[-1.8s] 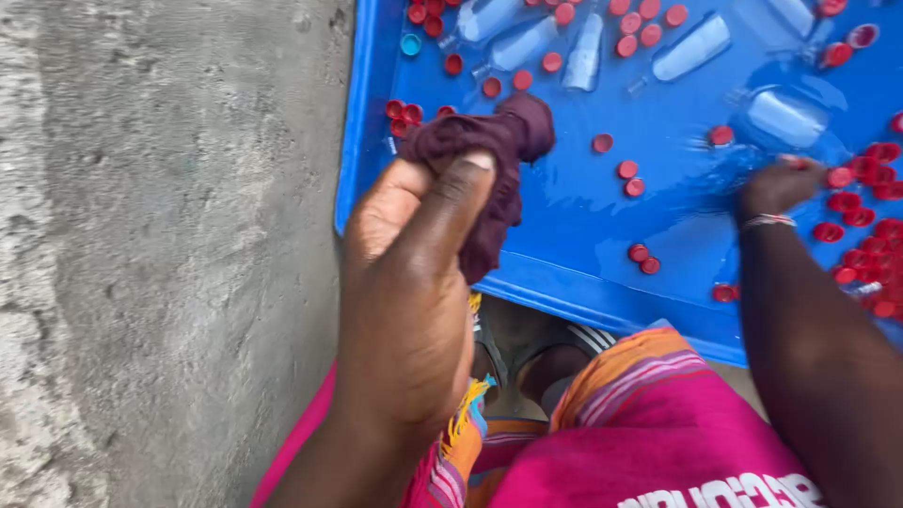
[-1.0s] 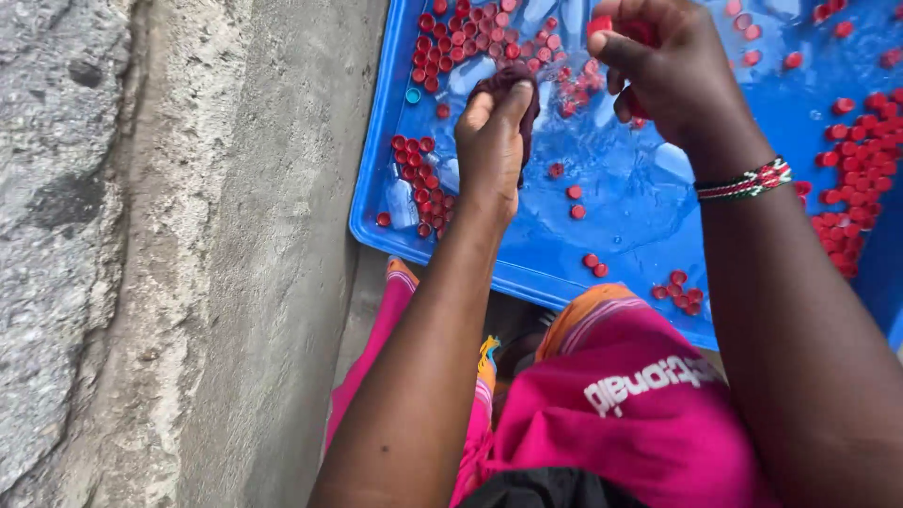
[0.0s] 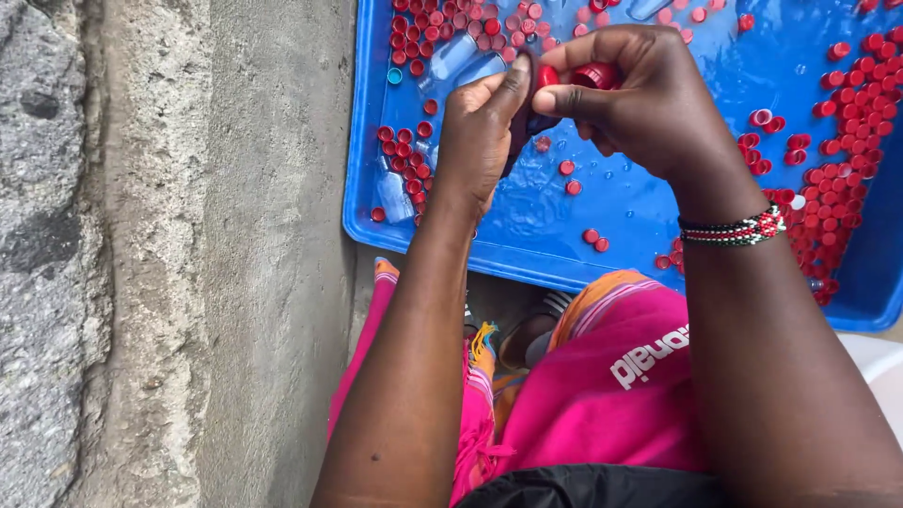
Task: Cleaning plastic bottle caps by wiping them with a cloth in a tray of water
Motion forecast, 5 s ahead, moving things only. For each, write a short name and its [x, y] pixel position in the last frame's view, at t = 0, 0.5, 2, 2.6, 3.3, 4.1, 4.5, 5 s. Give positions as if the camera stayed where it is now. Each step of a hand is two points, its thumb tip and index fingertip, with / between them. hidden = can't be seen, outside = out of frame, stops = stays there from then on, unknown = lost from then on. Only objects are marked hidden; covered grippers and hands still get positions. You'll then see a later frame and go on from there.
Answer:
dark maroon cloth: [525, 116] [524, 116] [518, 113] [522, 113] [513, 84] [521, 101] [519, 116] [528, 97]
handful of red bottle caps: [581, 78] [583, 92] [841, 249] [568, 69] [550, 73] [573, 83] [590, 87] [588, 65]
left hand: [525, 60]/[561, 78] [539, 68]/[534, 51] [489, 54]/[510, 39] [532, 81]/[552, 81] [520, 66]/[530, 78] [529, 90]/[541, 78] [519, 78]/[536, 90] [527, 79]/[548, 57]
right hand: [534, 101]/[540, 69] [554, 39]/[559, 89] [813, 210]/[821, 234] [556, 94]/[560, 36] [534, 66]/[524, 49] [555, 81]/[536, 39] [527, 101]/[528, 59] [554, 75]/[549, 35]

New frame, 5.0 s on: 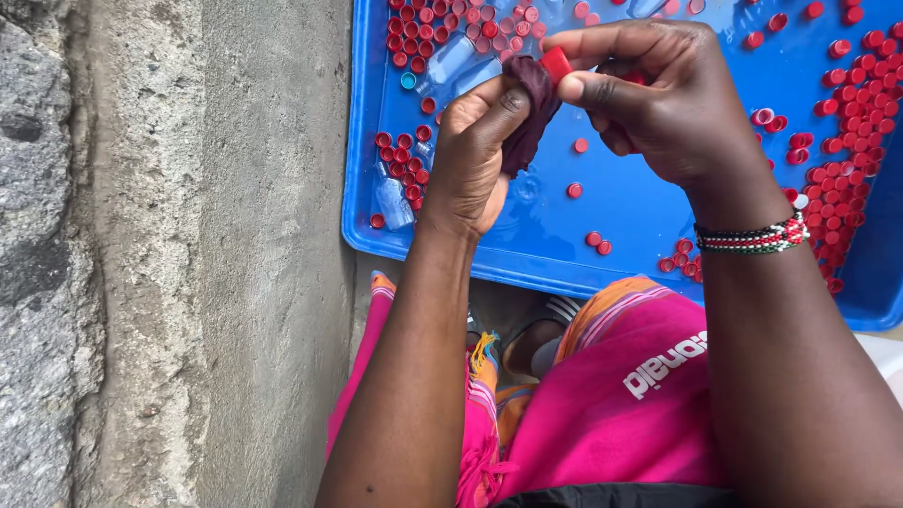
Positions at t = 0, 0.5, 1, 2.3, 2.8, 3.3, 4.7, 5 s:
dark maroon cloth: [531, 107] [508, 123] [511, 108] [506, 124] [496, 116] [509, 112] [573, 107] [549, 107]
handful of red bottle caps: [593, 73] [567, 87] [566, 80] [550, 86] [543, 93] [567, 86] [637, 51] [640, 48]
left hand: [530, 89]/[551, 65] [519, 93]/[528, 96] [513, 78]/[534, 69] [506, 92]/[516, 84] [494, 79]/[514, 82] [509, 80]/[527, 81] [594, 111]/[599, 105] [554, 92]/[562, 87]
right hand: [558, 84]/[552, 43] [522, 108]/[527, 68] [533, 96]/[522, 52] [528, 99]/[507, 48] [508, 115]/[500, 57] [516, 101]/[510, 45] outside outside

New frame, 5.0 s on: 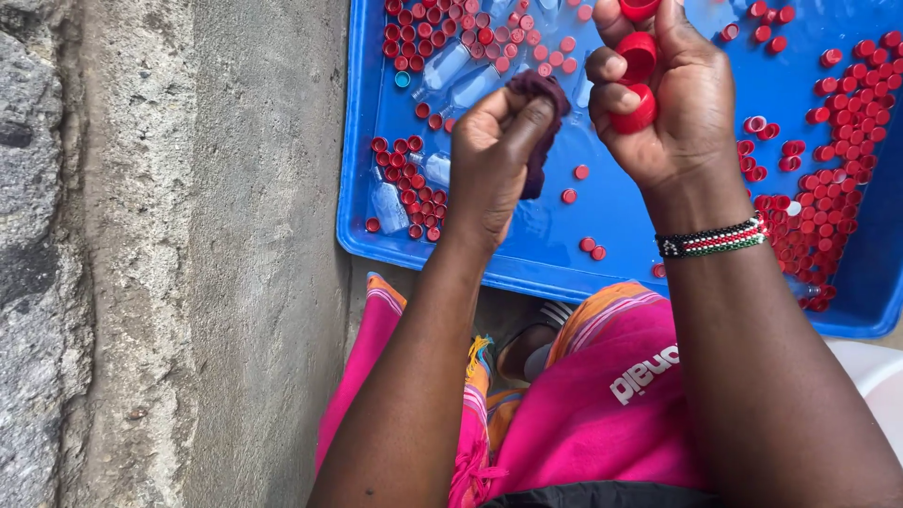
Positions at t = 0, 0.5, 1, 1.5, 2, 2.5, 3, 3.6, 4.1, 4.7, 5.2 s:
dark maroon cloth: [545, 116] [495, 108] [498, 119] [504, 107] [479, 84] [493, 77] [485, 87] [497, 96] [505, 129] [508, 90] [509, 86]
handful of red bottle caps: [635, 59] [559, 80] [556, 85] [555, 92] [539, 97] [557, 119] [526, 108] [532, 111] [563, 119] [574, 127] [595, 116]
left hand: [550, 101]/[558, 96] [496, 83]/[512, 67] [493, 85]/[515, 68] [510, 81]/[525, 78] [495, 97]/[490, 128] [508, 83]/[507, 110] [514, 92]/[500, 129] [526, 103]/[530, 118] [521, 100]/[527, 96] [519, 99]/[506, 127] [521, 87]/[527, 111]
right hand: outside [511, 92]/[517, 38] [520, 91]/[511, 49] [544, 63]/[523, 48] [513, 90]/[514, 92] [546, 42]/[534, 113] [515, 64]/[533, 130] [523, 67]/[543, 131] [548, 39]/[536, 121] [536, 56]/[558, 135] [569, 30]/[569, 112]

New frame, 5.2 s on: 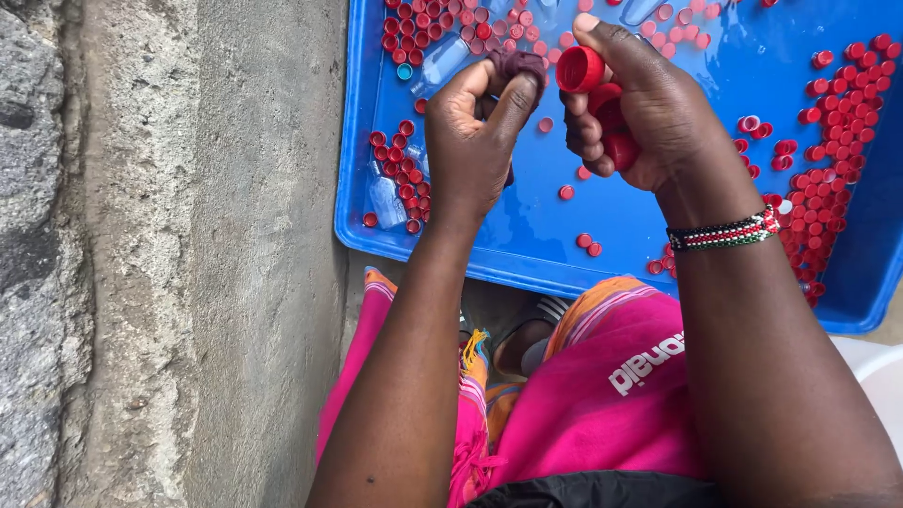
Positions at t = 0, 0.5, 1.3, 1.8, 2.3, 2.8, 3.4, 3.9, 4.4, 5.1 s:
dark maroon cloth: [518, 73] [509, 91] [505, 86] [513, 83] [505, 80] [507, 85] [515, 74] [509, 78] [536, 75] [530, 117]
handful of red bottle caps: [602, 104] [544, 117] [538, 104] [560, 128] [548, 110] [548, 106] [564, 111] [561, 112] [598, 117] [654, 116]
left hand: [531, 74]/[535, 99] [529, 106]/[523, 127] [522, 92]/[519, 117] [528, 100]/[517, 120] [524, 89]/[525, 108] [532, 89]/[536, 105] [528, 86]/[525, 106] [529, 94]/[515, 125] [544, 84]/[535, 103] [537, 131]/[547, 140]
right hand: [578, 17]/[576, 100] [530, 70]/[546, 145] [526, 69]/[545, 110] [532, 60]/[542, 123] [532, 54]/[541, 104] [532, 67]/[547, 89] [542, 51]/[554, 105] [542, 73]/[557, 105] [553, 50]/[568, 111] [666, 74]/[650, 87]

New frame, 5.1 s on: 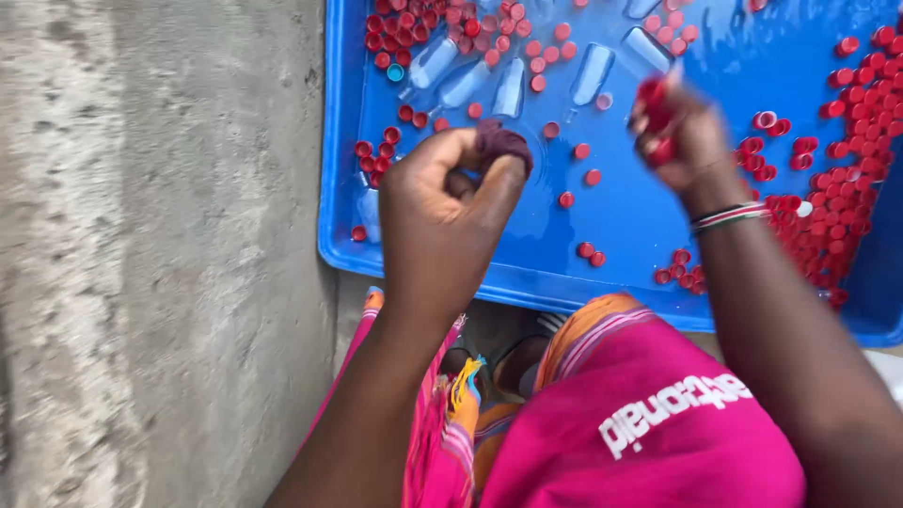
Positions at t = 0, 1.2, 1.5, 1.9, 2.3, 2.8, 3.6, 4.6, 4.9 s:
dark maroon cloth: [501, 145] [472, 89] [487, 84] [507, 112] [504, 117] [488, 115] [486, 130] [484, 125] [494, 127]
handful of red bottle caps: [656, 120] [571, 96] [555, 83] [555, 137] [549, 164] [541, 139] [515, 149] [522, 139] [555, 166]
left hand: [510, 162]/[522, 171] [486, 111]/[490, 102] [505, 113]/[509, 91] [506, 134]/[519, 130] [496, 138]/[491, 154] [502, 125]/[508, 121] [488, 140]/[491, 162] [489, 146]/[499, 150] [499, 131]/[501, 150]
right hand: [668, 73]/[651, 87] [558, 62]/[547, 73] [519, 112]/[529, 68] [526, 139]/[532, 108] [524, 108]/[525, 160] [498, 118]/[512, 134] [518, 114]/[524, 181] [514, 121]/[514, 154] [527, 108]/[522, 177]

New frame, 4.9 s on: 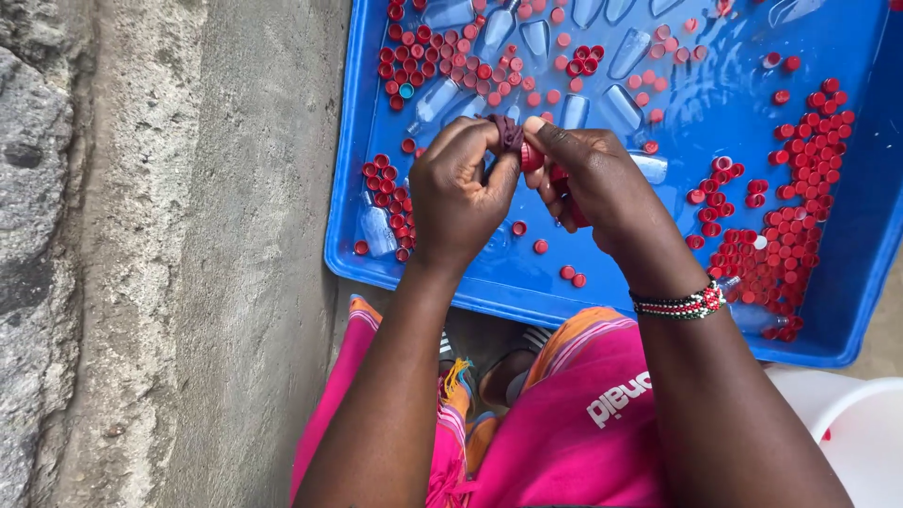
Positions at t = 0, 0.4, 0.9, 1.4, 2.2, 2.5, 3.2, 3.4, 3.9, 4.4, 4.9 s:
dark maroon cloth: [506, 135] [498, 126] [493, 129] [506, 132] [496, 132] [493, 129] [516, 117] [506, 121] [494, 145] stops
handful of red bottle caps: [553, 172] [537, 140] [577, 128] [577, 111] [537, 171] [534, 144] [562, 119] [556, 127] [553, 125] [601, 119] [579, 119]
left hand: [510, 140]/[512, 153] [507, 144]/[509, 145] [500, 125]/[506, 133] [508, 133]/[519, 136] [508, 144]/[495, 164] [509, 143]/[511, 140] [527, 130]/[543, 136] [518, 132]/[535, 139] [499, 124]/[512, 120] stops
right hand: [532, 124]/[526, 181] [523, 130]/[516, 146] [560, 122]/[546, 95] [560, 109]/[549, 85] [525, 135]/[524, 187] [529, 137]/[515, 129] [537, 120]/[536, 90] [524, 123]/[527, 90] [529, 116]/[527, 102] [618, 77]/[574, 72] [585, 91]/[558, 48]

